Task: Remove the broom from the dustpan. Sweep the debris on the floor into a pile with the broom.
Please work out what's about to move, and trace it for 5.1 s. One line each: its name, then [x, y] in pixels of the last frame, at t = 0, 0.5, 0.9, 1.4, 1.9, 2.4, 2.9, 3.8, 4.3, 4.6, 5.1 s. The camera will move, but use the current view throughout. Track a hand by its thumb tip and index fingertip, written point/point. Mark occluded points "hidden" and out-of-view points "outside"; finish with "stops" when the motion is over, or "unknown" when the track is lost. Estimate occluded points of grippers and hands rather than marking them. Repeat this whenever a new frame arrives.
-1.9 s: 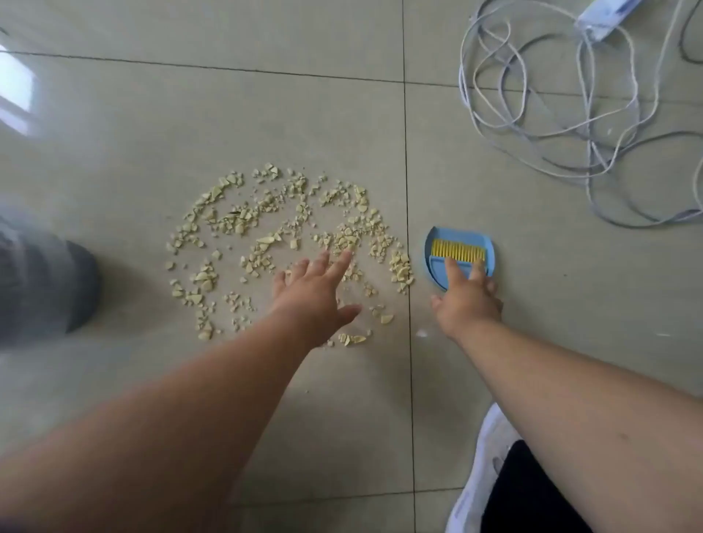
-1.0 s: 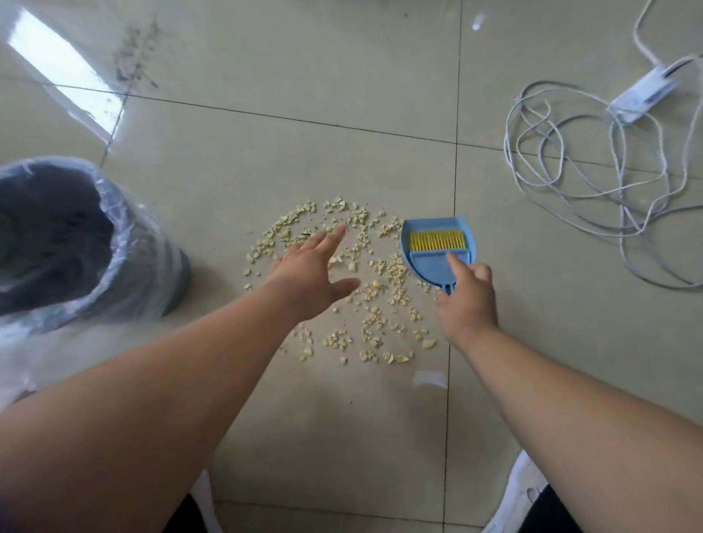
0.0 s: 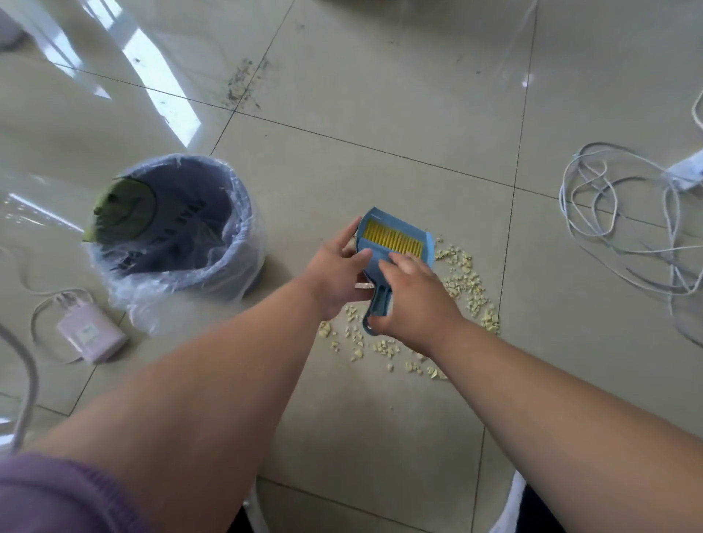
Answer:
small blue dustpan: [392, 244] [391, 268] [397, 269] [378, 289] [356, 309] [318, 315] [246, 341] [274, 346] [274, 334] [281, 319] [281, 324]
blue hand broom with yellow bristles: [390, 248] [390, 273] [394, 275] [384, 294] [387, 301] [353, 317] [320, 349] [368, 319] [313, 319] [343, 294] [354, 295]
left hand: [369, 258]/[365, 226] [376, 277]/[369, 247] [380, 277]/[377, 243] [377, 284]/[361, 257] [338, 308]/[347, 294] [308, 330]/[316, 311] [210, 354]/[216, 353] [241, 359]/[246, 360] [240, 350]/[248, 349] [252, 336]/[259, 335] [250, 340]/[256, 338]
right hand: [366, 320]/[381, 267] [377, 336]/[376, 307] [371, 340]/[380, 309] [380, 350]/[376, 325] [410, 307]/[399, 292] [380, 304]/[379, 305] [341, 345]/[342, 343] [389, 318]/[388, 312] [329, 313]/[327, 307] [362, 290]/[361, 286] [380, 284]/[381, 300]

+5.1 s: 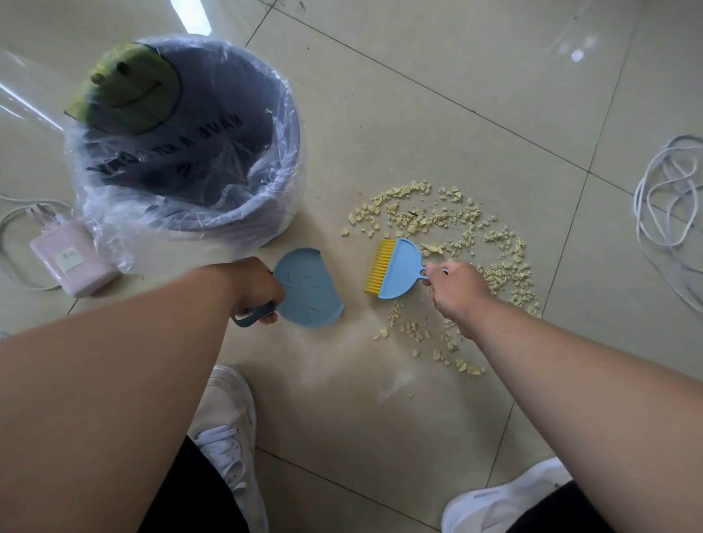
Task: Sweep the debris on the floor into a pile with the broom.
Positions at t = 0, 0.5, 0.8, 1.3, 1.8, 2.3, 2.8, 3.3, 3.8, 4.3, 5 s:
small blue dustpan: [306, 288] [303, 282] [311, 285] [314, 286] [316, 268] [323, 253] [328, 249] [353, 222] [366, 227] [360, 234] [357, 245]
blue hand broom with yellow bristles: [395, 268] [330, 231] [373, 222] [424, 254] [360, 209] [436, 203] [440, 249] [466, 186] [471, 215] [496, 200] [482, 224]
pale yellow debris crumbs: [456, 247] [456, 247] [456, 247] [463, 257] [453, 235] [453, 235] [486, 273] [451, 282] [451, 282] [451, 282] [443, 285]
left hand: [269, 302]/[274, 300] [269, 301]/[273, 300] [276, 299]/[283, 299] [276, 299]/[283, 300] [283, 291]/[292, 290] [298, 278]/[303, 276] [306, 269]/[307, 262] [335, 260]/[326, 219] [344, 256]/[338, 215] [334, 262]/[335, 225] [323, 270]/[330, 222]
right hand: [430, 261]/[425, 280] [357, 239]/[361, 253] [404, 227]/[404, 229] [453, 267]/[443, 282] [388, 219]/[386, 229] [459, 220]/[460, 227] [461, 271]/[445, 287] [477, 210]/[484, 212] [470, 236]/[481, 243] [510, 226]/[509, 229] [472, 251]/[476, 230]

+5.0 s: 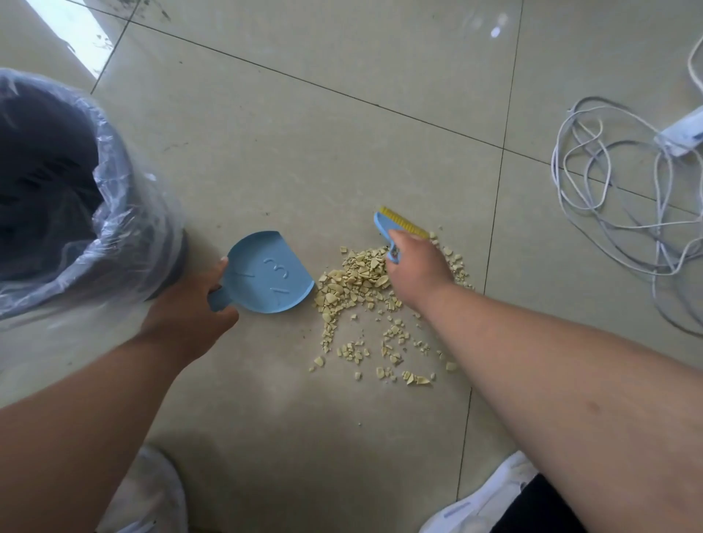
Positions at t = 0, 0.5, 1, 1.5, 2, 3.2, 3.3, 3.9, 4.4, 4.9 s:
small blue dustpan: [267, 274] [256, 281] [260, 279] [257, 282] [227, 284] [214, 290] [212, 290] [219, 293] [241, 303] [232, 307]
blue hand broom with yellow bristles: [398, 225] [354, 264] [439, 212] [348, 265] [313, 262] [309, 302] [282, 333] [339, 308] [312, 292] [311, 367]
pale yellow debris crumbs: [376, 295] [363, 303] [387, 298] [407, 289] [402, 289] [374, 310] stops
left hand: [230, 310]/[230, 254] [220, 315]/[219, 258] [224, 316]/[224, 256] [217, 317]/[216, 257] [192, 322]/[196, 284] [174, 320]/[176, 304] [168, 322]/[175, 311] [176, 330]/[177, 307] [193, 335]/[197, 308] [187, 334]/[186, 325]
right hand: [393, 255]/[394, 232] [377, 292]/[360, 268] [460, 231]/[451, 224] [372, 303]/[349, 278] [341, 289]/[316, 271] [341, 306]/[331, 282] [312, 329]/[304, 308] [372, 305]/[366, 299] [346, 289]/[340, 285] [341, 350]/[337, 348]

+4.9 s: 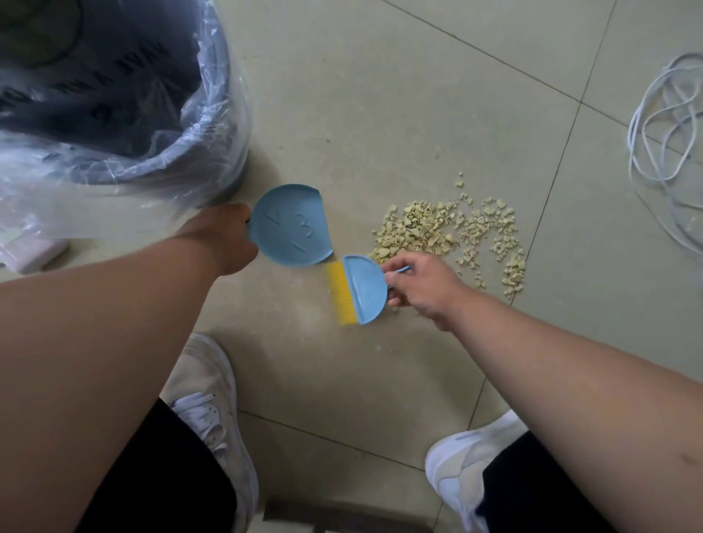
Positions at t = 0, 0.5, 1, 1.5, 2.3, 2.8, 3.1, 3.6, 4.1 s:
small blue dustpan: [290, 225] [302, 240] [309, 257] [315, 258] [348, 277] [353, 285] stops
blue hand broom with yellow bristles: [358, 290] [402, 255] [392, 326] [419, 266] [454, 272] [473, 289] [477, 269] [563, 285] [492, 272]
pale yellow debris crumbs: [445, 236] [444, 233] [439, 240] [432, 228] [433, 234] [434, 235] [438, 232] [447, 239] [440, 239]
left hand: [248, 243]/[248, 235] [255, 253]/[258, 245] [256, 271]/[263, 266] [263, 276]/[267, 271] [292, 287]/[296, 285] [297, 293]/[302, 290] [300, 292]/[303, 289] [295, 286]/[299, 283] [298, 289]/[305, 284]
right hand: [388, 279]/[385, 276] [436, 249]/[430, 246] [413, 301]/[408, 302] [446, 245]/[440, 245] [476, 250]/[465, 250] [492, 264]/[476, 266] [507, 250]/[496, 250] [599, 283]/[596, 283] [526, 268]/[518, 269]

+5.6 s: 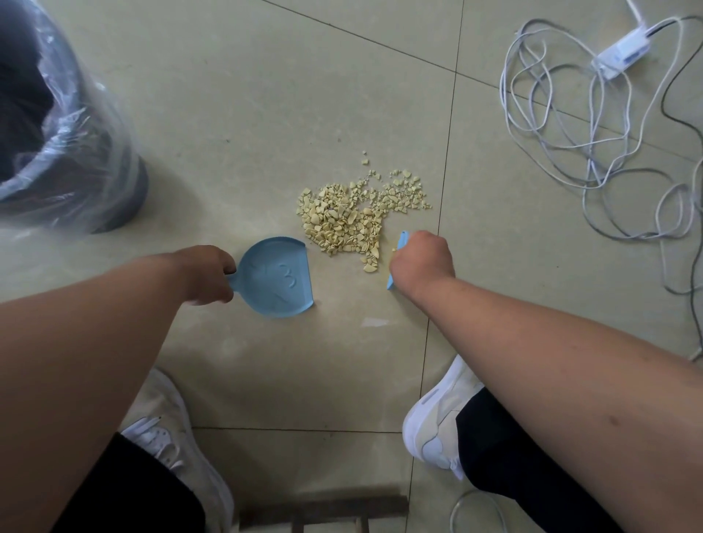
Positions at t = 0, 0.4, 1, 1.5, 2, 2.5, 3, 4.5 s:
small blue dustpan: [275, 277] [273, 278] [269, 260] [268, 255] [267, 256] [269, 260] [268, 261] [261, 254]
blue hand broom with yellow bristles: [397, 259] [372, 241] [446, 229] [438, 192] [404, 197] [431, 173] [372, 184] [355, 145]
left hand: [222, 294]/[228, 287] [222, 294]/[226, 289] [218, 292]/[222, 289] [233, 280]/[229, 291] [231, 274]/[229, 288] [235, 276]/[224, 293] [229, 274]/[221, 292] [220, 270]/[218, 282]
right hand: [409, 256]/[408, 254] [392, 232]/[391, 234] [468, 224]/[469, 225] [455, 179]/[450, 168] [426, 186]/[418, 177] [448, 166]/[439, 160] [391, 181]/[382, 175] [375, 156]/[363, 145]

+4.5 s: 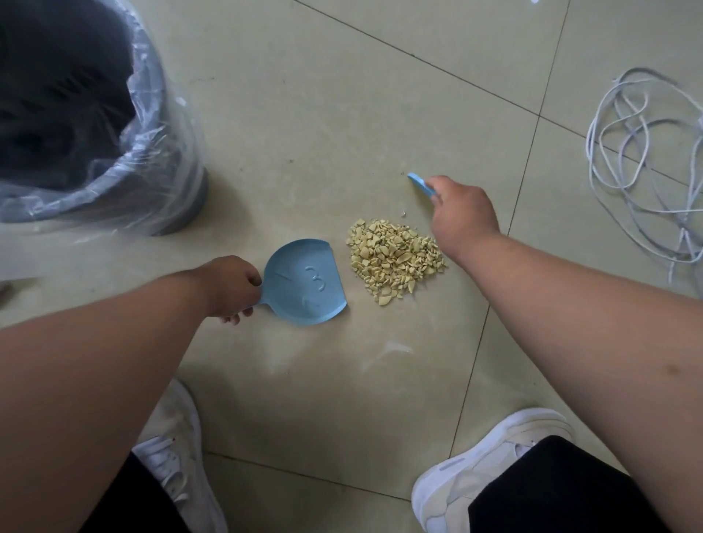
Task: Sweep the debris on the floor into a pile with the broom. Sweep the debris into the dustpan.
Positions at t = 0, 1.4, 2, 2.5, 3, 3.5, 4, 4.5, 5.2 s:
small blue dustpan: [303, 282] [298, 258] [305, 260] [310, 263] [310, 265] [312, 265] [317, 272] [315, 271] [321, 284]
blue hand broom with yellow bristles: [422, 185] [411, 221] [354, 232] [443, 229] [337, 258] [452, 235] [370, 259] [370, 242] [367, 273]
pale yellow debris crumbs: [393, 257] [381, 261] [359, 265] [386, 266] [395, 272] [370, 276] [345, 278] [345, 282] [332, 291]
left hand: [260, 293]/[255, 305] [255, 263]/[248, 274] [265, 266]/[258, 274] [270, 267]/[266, 275] [276, 271]/[266, 280] [273, 268]/[268, 277] [278, 273]/[273, 282] [281, 274]/[273, 282] [282, 279]/[280, 283]
right hand: [442, 200]/[430, 185] [413, 245]/[407, 231] [373, 261]/[359, 245] [451, 253]/[445, 232] [349, 301]/[335, 282] [467, 258]/[461, 247] [366, 296]/[360, 281] [389, 273]/[381, 253] [360, 305]/[361, 291]

